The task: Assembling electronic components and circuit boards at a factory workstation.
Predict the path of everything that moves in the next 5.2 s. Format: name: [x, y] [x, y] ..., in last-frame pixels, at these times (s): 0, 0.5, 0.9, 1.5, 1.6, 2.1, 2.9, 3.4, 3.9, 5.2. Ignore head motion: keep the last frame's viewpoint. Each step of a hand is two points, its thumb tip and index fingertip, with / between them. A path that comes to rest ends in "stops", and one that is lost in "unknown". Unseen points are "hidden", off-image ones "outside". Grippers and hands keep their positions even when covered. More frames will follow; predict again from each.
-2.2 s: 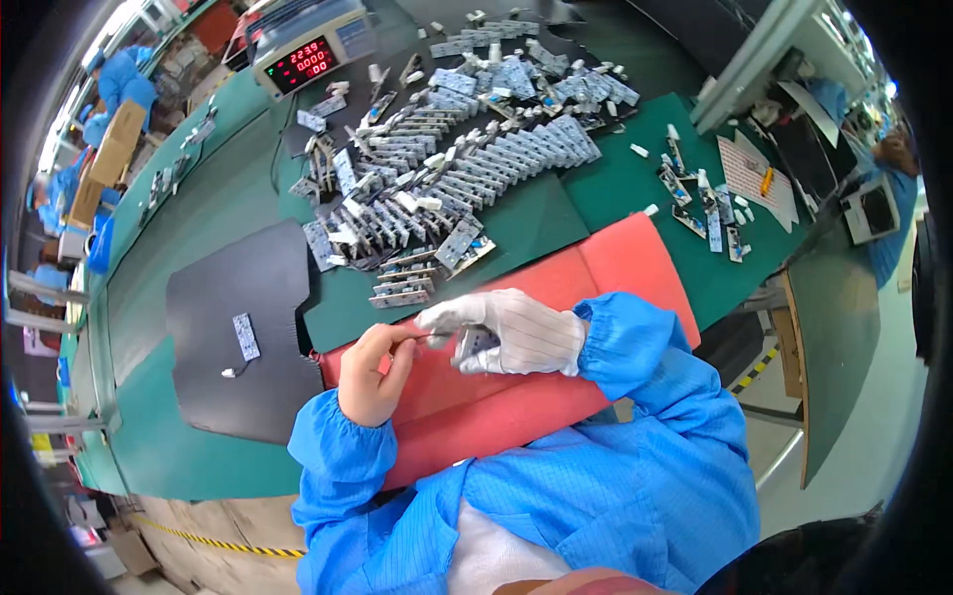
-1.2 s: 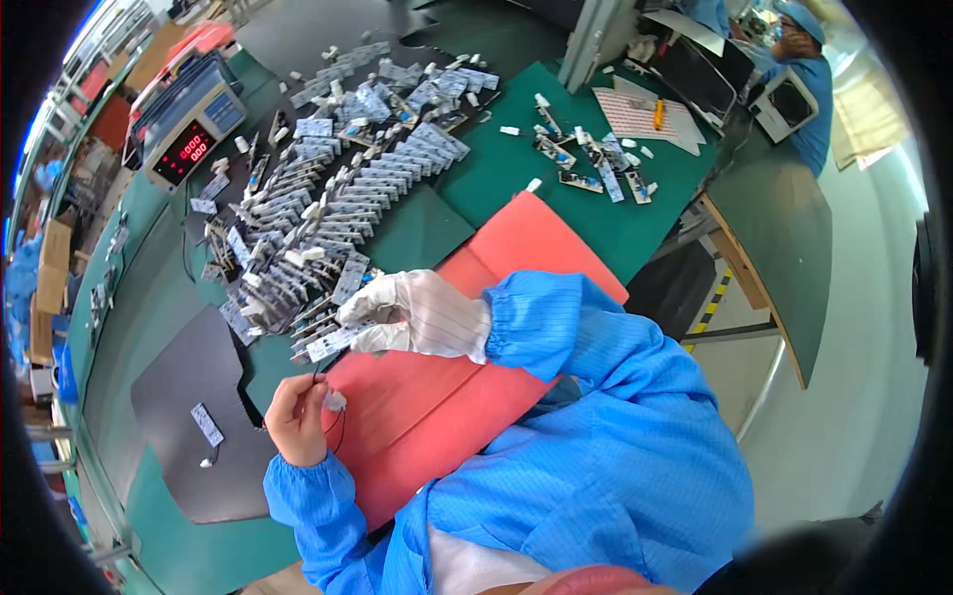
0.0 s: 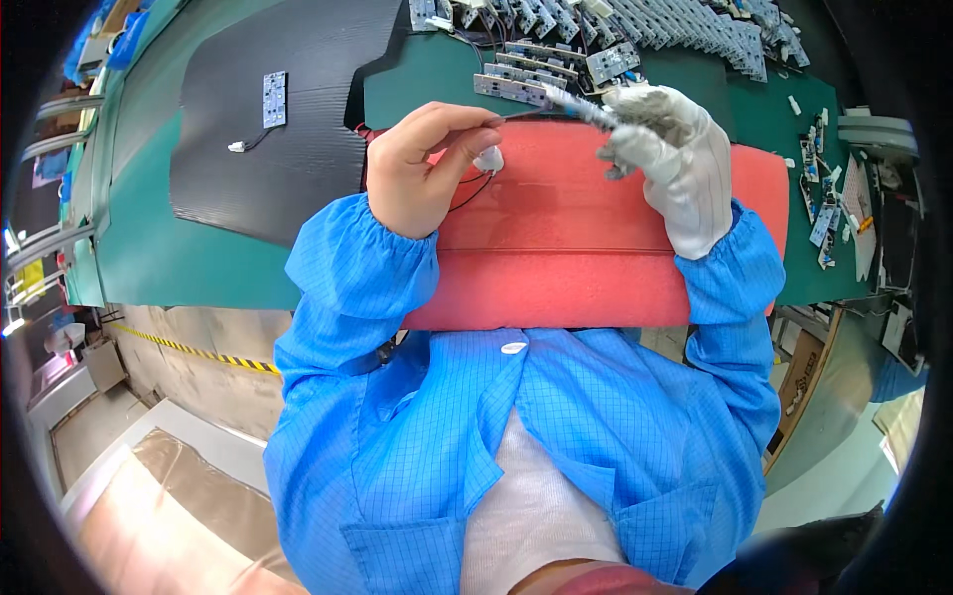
LED circuit board with wire and white plug: [581, 107] [585, 161] [588, 140] [589, 121] [593, 119] [427, 79] [259, 87] stops
LED circuit board with wire and white plug: [509, 91] [509, 91] [509, 91] [509, 91] [509, 91] [509, 91] [509, 91] [509, 91] [509, 91] [477, 167]
left hand: [485, 136]/[489, 121] [486, 165]/[487, 146] [494, 151]/[493, 133] [502, 150]/[495, 129] [514, 157]/[504, 131] [368, 97]/[381, 88] [402, 86]/[411, 63] [460, 104]/[466, 84] [429, 89]/[430, 84] [440, 194]/[431, 178]
right hand: [620, 122]/[609, 106] [637, 164]/[637, 116] [632, 130]/[619, 142] [654, 102]/[639, 114] [629, 103]/[621, 118] [644, 104]/[649, 69] [642, 99]/[654, 71] [625, 116]/[639, 99] [610, 109]/[625, 83] [525, 190]/[509, 194]

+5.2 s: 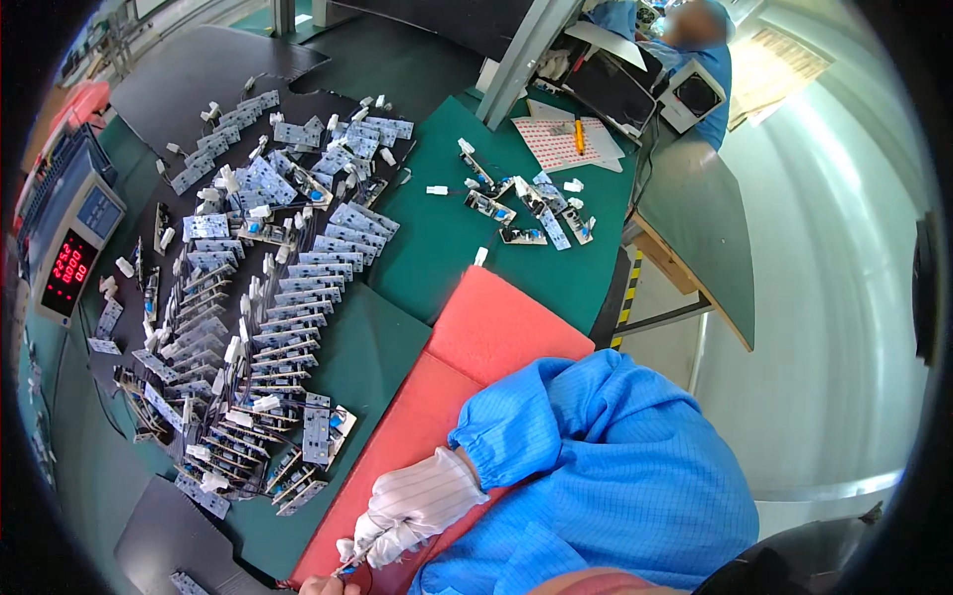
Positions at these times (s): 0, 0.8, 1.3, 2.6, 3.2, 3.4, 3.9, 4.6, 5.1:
LED circuit board with wire and white plug: [351, 564] [332, 543] [364, 516] [349, 501] [210, 574] [200, 574] [192, 582] stops
LED circuit board with wire and white plug: [301, 498] [301, 498] [301, 498] [301, 498] [301, 498] [301, 498] [301, 498] [314, 501] [327, 523]
left hand: [355, 573]/[339, 571] [325, 553]/[318, 552] [331, 549]/[322, 545] [351, 555]/[333, 554] outside outside [235, 497]/[233, 478] [293, 542]/[292, 534] [306, 540]/[302, 532]
right hand: [386, 561]/[381, 555] [379, 558]/[332, 538] [395, 519]/[344, 489] [349, 477]/[365, 464] [329, 409]/[309, 393] [325, 425]/[300, 406] [327, 433]/[307, 421] [351, 523]/[321, 508] [375, 541]/[332, 529]

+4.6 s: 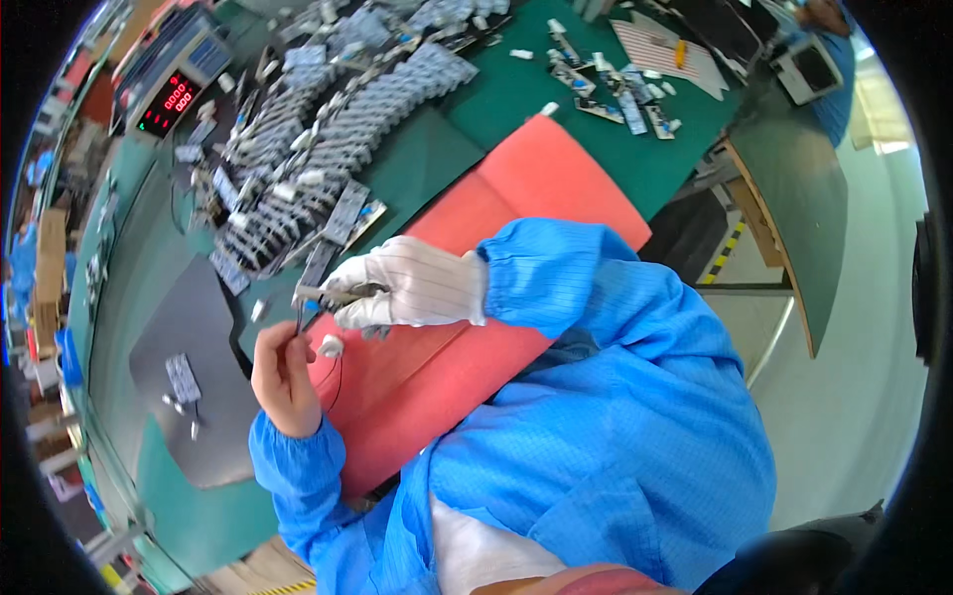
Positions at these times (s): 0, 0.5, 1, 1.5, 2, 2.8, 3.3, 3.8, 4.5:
LED circuit board with wire and white plug: [328, 296] [331, 327] [348, 338] [382, 276] [371, 263] [374, 269] [381, 260] [384, 263] [384, 254]
left hand: [292, 339]/[294, 329] [309, 349]/[307, 338] [319, 369]/[311, 356] [330, 347]/[318, 340] [331, 350]/[320, 341] [337, 348]/[325, 341] [341, 348]/[329, 340] stops
right hand: [349, 322]/[329, 303] [364, 351]/[329, 325] [373, 348]/[339, 307] [362, 267]/[372, 260] [357, 257]/[372, 253] [358, 258]/[371, 260] [371, 246]/[377, 244] [372, 249]/[385, 239] [383, 250]/[391, 236]

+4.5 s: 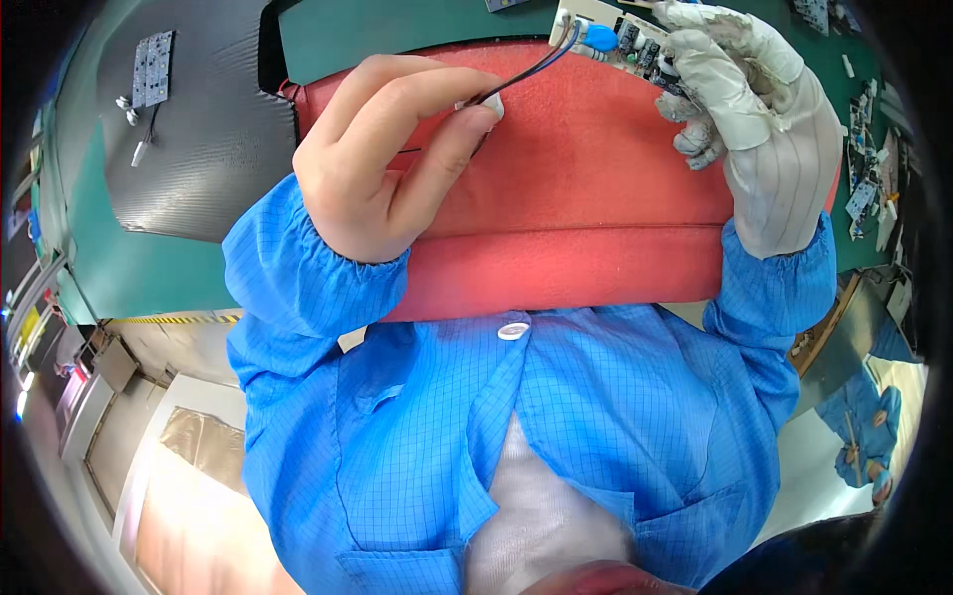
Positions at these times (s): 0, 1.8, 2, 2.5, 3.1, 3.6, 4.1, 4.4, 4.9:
LED circuit board with wire and white plug: [140, 73] [140, 73] [140, 73] [140, 73] [140, 73] [140, 73] [140, 73] [134, 89] [132, 40]
LED circuit board with wire and white plug: [149, 70] [149, 70] [149, 70] [149, 70] [149, 70] [149, 70] [149, 70] [142, 86] [144, 32]
LED circuit board with wire and white plug: [159, 68] [159, 68] [159, 68] [159, 68] [159, 68] [159, 68] [159, 68] [150, 85] [149, 29]
LED circuit board with wire and white plug: [614, 40] [457, 24] [144, 45] [163, 128] [185, 146] [167, 72] [160, 76] [161, 82] [156, 24]
left hand: [470, 117]/[475, 82] [344, 87]/[347, 68] [172, 111]/[185, 78] [152, 177]/[149, 167] [146, 179]/[142, 178] [160, 136]/[145, 127] [176, 86]/[148, 96] [172, 95]/[142, 100] [155, 43]/[122, 49]
right hand: [670, 48]/[673, 40] [732, 516]/[668, 551] [814, 482]/[788, 521] [831, 364]/[850, 343] [861, 427]/[888, 435] [889, 315]/[897, 308] [842, 227]/[862, 206] [834, 208]/[845, 175] [821, 183]/[834, 160]

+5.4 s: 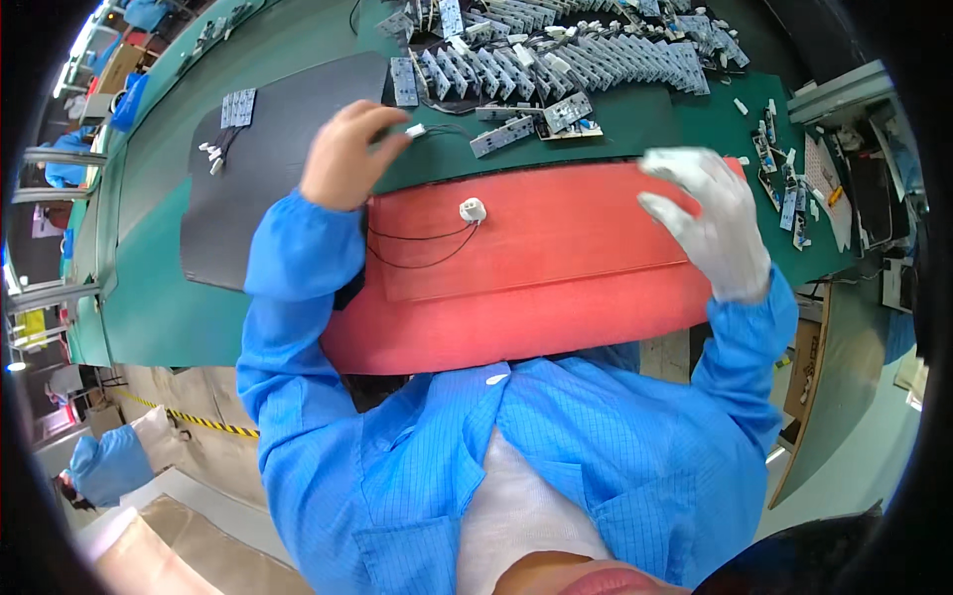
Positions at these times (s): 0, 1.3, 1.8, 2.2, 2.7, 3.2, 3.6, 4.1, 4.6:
LED circuit board with wire and white plug: [502, 137] [550, 178] [549, 177] [545, 159] [522, 178] [275, 113] [260, 124] stops
LED circuit board with wire and white plug: [404, 82] [404, 82] [404, 82] [404, 82] [404, 82] [404, 82] [404, 82] [410, 96] [531, 153]
left hand: [398, 130]/[395, 109] [465, 202]/[462, 190] [467, 209]/[463, 192] [465, 206]/[466, 193] [471, 183]/[473, 170] [259, 136]/[259, 123] [419, 109]/[408, 87] [400, 120]/[394, 96] [511, 155]/[516, 151]
right hand: [656, 195]/[659, 162] [570, 202]/[571, 134] [577, 151]/[570, 151] [577, 141]/[576, 154] [595, 136]/[572, 133] [546, 138]/[539, 113] [484, 123]/[485, 81] [435, 104]/[422, 80] [538, 159]/[523, 111]

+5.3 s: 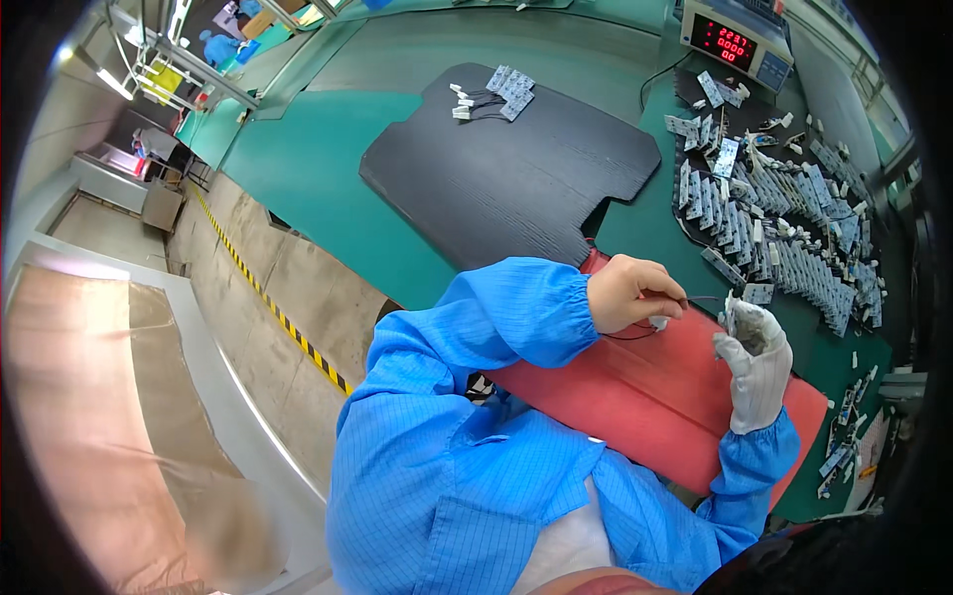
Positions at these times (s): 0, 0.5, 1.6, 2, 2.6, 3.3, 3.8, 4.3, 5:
LED circuit board with wire and white plug: [730, 315] [723, 342] [724, 324] [737, 322] [679, 251] [530, 116] [565, 138] stops
LED circuit board with wire and white plug: hidden hidden hidden hidden hidden [781, 324] [765, 342] [739, 316] [742, 326]
left hand: [673, 315]/[679, 305] [669, 314]/[673, 300] [657, 313]/[666, 302] [659, 316]/[670, 304] [630, 211]/[634, 212] [509, 130]/[511, 115] [671, 275]/[699, 253] [682, 326]/[689, 321] [675, 316]/[683, 310]
right hand: [727, 336]/[735, 307] [722, 366]/[744, 331] [747, 323]/[737, 320] [759, 329]/[749, 340] [732, 316]/[767, 284] [810, 326]/[806, 317] [802, 338]/[790, 304] [762, 343]/[747, 337] [759, 351]/[752, 343]

